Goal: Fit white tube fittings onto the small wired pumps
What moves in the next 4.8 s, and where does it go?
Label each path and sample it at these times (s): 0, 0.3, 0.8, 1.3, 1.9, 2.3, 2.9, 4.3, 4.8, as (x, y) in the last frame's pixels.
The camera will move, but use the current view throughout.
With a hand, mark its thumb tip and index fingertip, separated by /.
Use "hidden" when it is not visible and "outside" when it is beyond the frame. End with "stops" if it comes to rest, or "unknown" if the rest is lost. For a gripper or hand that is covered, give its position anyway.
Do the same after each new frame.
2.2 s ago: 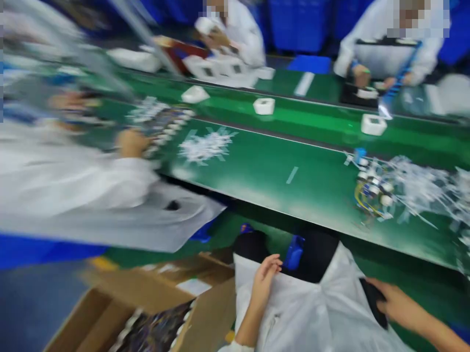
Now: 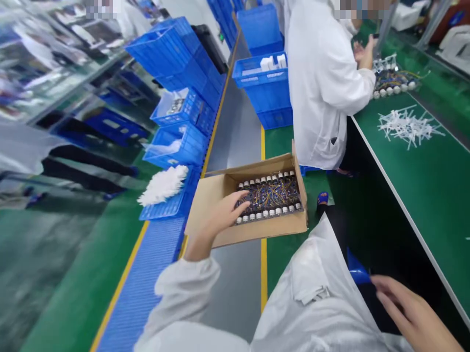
clear plastic tray of wired pumps: (269, 198) (266, 196) (270, 199) (268, 199) (258, 201) (255, 232) (392, 215) (447, 225) (447, 225)
left hand: (249, 205)/(248, 196) (241, 208)/(233, 202) (246, 203)/(243, 203) (241, 204)/(237, 203) unknown
right hand: (381, 299)/(369, 286) (278, 203)/(277, 196) (289, 195)/(291, 188) (284, 189)/(288, 188) (290, 189)/(288, 186) (320, 229)/(318, 223) outside outside outside

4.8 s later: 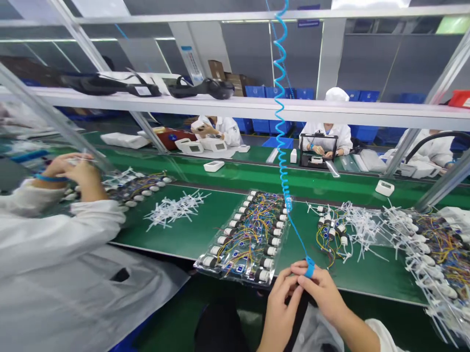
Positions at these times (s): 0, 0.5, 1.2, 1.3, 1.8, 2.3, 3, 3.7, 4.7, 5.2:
small black and white wired pump: hidden hidden hidden hidden (261, 274) (266, 275) (249, 243) (296, 237) hidden hidden
left hand: (301, 285)/(306, 280) (325, 273)/(328, 282) (342, 303)/(343, 302) (324, 291)/(330, 288) (244, 301)/(252, 298) (236, 320)/(244, 317) (239, 288)/(245, 284) (239, 257)/(240, 259) (243, 247)/(243, 245) (248, 241)/(243, 242)
right hand: (296, 279)/(288, 273) (318, 257)/(309, 245) (306, 249)/(301, 253) (305, 249)/(302, 253) (263, 256)/(263, 260) (254, 242)/(257, 247) (266, 219)/(269, 224) (303, 223)/(305, 215) (241, 251)/(244, 253) (249, 242)/(251, 248)

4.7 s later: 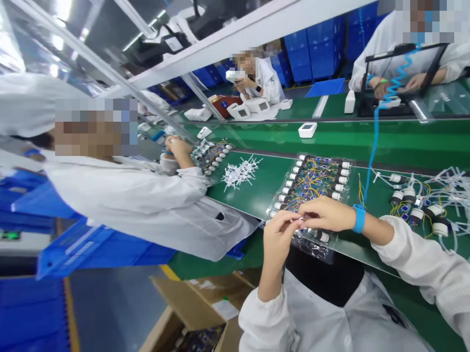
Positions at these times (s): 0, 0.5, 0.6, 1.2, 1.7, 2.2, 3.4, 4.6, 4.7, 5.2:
small black and white wired pump: hidden hidden hidden hidden hidden (334, 221) (341, 210) (339, 206) stops
small black and white wired pump: (322, 237) (322, 237) (322, 237) (322, 237) (322, 237) (315, 232) (322, 236) (329, 255) stops
left hand: (301, 221)/(300, 219) (305, 216)/(299, 213) (303, 215)/(298, 214) (291, 220)/(288, 221) (287, 223)/(285, 224) (270, 222)/(268, 224) (324, 222)/(319, 219) (321, 229)/(320, 222) (326, 231)/(327, 221) (331, 235)/(328, 231)
right hand: (299, 227)/(303, 229) (308, 220)/(310, 225) (308, 218)/(310, 226) (307, 214)/(305, 219) (309, 212)/(311, 220) (322, 211)/(325, 214) (322, 187)/(327, 195) (324, 180)/(330, 189) (322, 183)/(328, 191) (325, 176)/(331, 185)

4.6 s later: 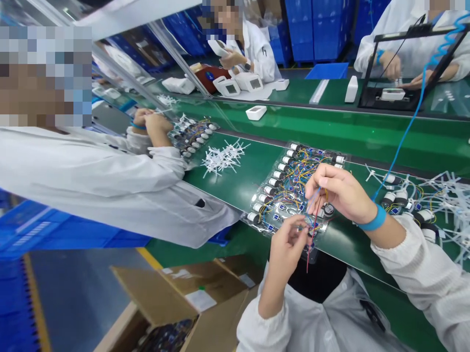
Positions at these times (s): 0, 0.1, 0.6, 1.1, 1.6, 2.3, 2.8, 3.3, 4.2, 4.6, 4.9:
small black and white wired pump: (328, 209) (326, 210) (328, 208) (332, 203) (350, 202) (388, 199) (379, 212) (356, 208) (350, 209) (345, 209) (344, 208)
small black and white wired pump: (312, 254) (312, 253) (312, 253) (313, 234) (306, 232) (303, 230) (306, 232) stops
left hand: (306, 228)/(306, 221) (311, 231)/(313, 220) (317, 237)/(313, 231) (307, 238)/(296, 242) (289, 235)/(286, 238) (286, 201)/(282, 202) (296, 192)/(295, 188) (312, 177)/(301, 174) (292, 143)/(286, 150) (275, 167)/(258, 183) (291, 272)/(287, 273)
right hand: (313, 177)/(320, 187) (311, 180)/(318, 190) (316, 172)/(321, 183) (315, 168)/(321, 177) (314, 171)/(317, 183) (372, 159)/(371, 176) (369, 187)/(384, 198) (360, 163)/(357, 168) (351, 167)/(347, 171) (350, 166)/(347, 167) (347, 169)/(344, 170)

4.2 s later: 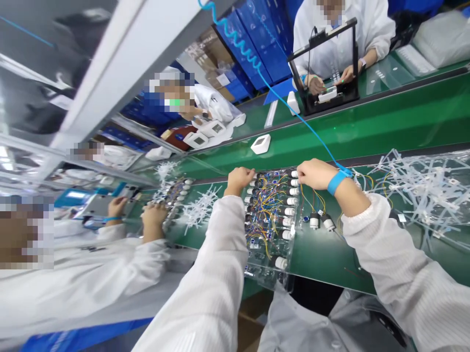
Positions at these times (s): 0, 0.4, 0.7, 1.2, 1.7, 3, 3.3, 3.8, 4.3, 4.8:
small black and white wired pump: (314, 221) (315, 220) (317, 218) (313, 224) (315, 215) (262, 239) (296, 251) (306, 245) stops
left hand: (254, 171)/(252, 179) (225, 210)/(215, 231) (283, 306)/(285, 307) unknown
right hand: (301, 179)/(301, 183) (302, 178)/(304, 178) (304, 179)/(306, 180) (292, 183)/(292, 188) (304, 173)/(306, 176) (248, 202)/(261, 205) (250, 217)/(257, 222) (289, 205)/(298, 204) (447, 203)/(442, 192) (445, 177)/(443, 167)

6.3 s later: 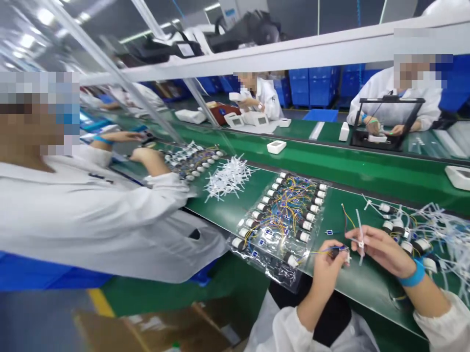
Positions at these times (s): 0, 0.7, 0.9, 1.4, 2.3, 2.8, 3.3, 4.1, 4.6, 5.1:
small black and white wired pump: (342, 255) (343, 251) (339, 247) stops
white tube fitting: (361, 241) (360, 247) (357, 241) (353, 234) (356, 236) (358, 235) (360, 233) (358, 239) (359, 235) (361, 240)
left hand: (350, 251)/(344, 246) (354, 261)/(343, 242) (349, 256)/(340, 240) (347, 253)/(337, 237) (346, 251)/(336, 237) (344, 249)/(334, 236) (346, 250)/(336, 237) (348, 253)/(339, 244) stops
right hand: (362, 237)/(356, 240) (354, 245)/(347, 242) (352, 244)/(349, 243) (352, 242)/(350, 242) (348, 244)/(349, 241) (349, 242)/(351, 242) (349, 241)/(353, 242) (349, 247)/(353, 246) (351, 243)/(346, 246) (352, 247)/(347, 248)

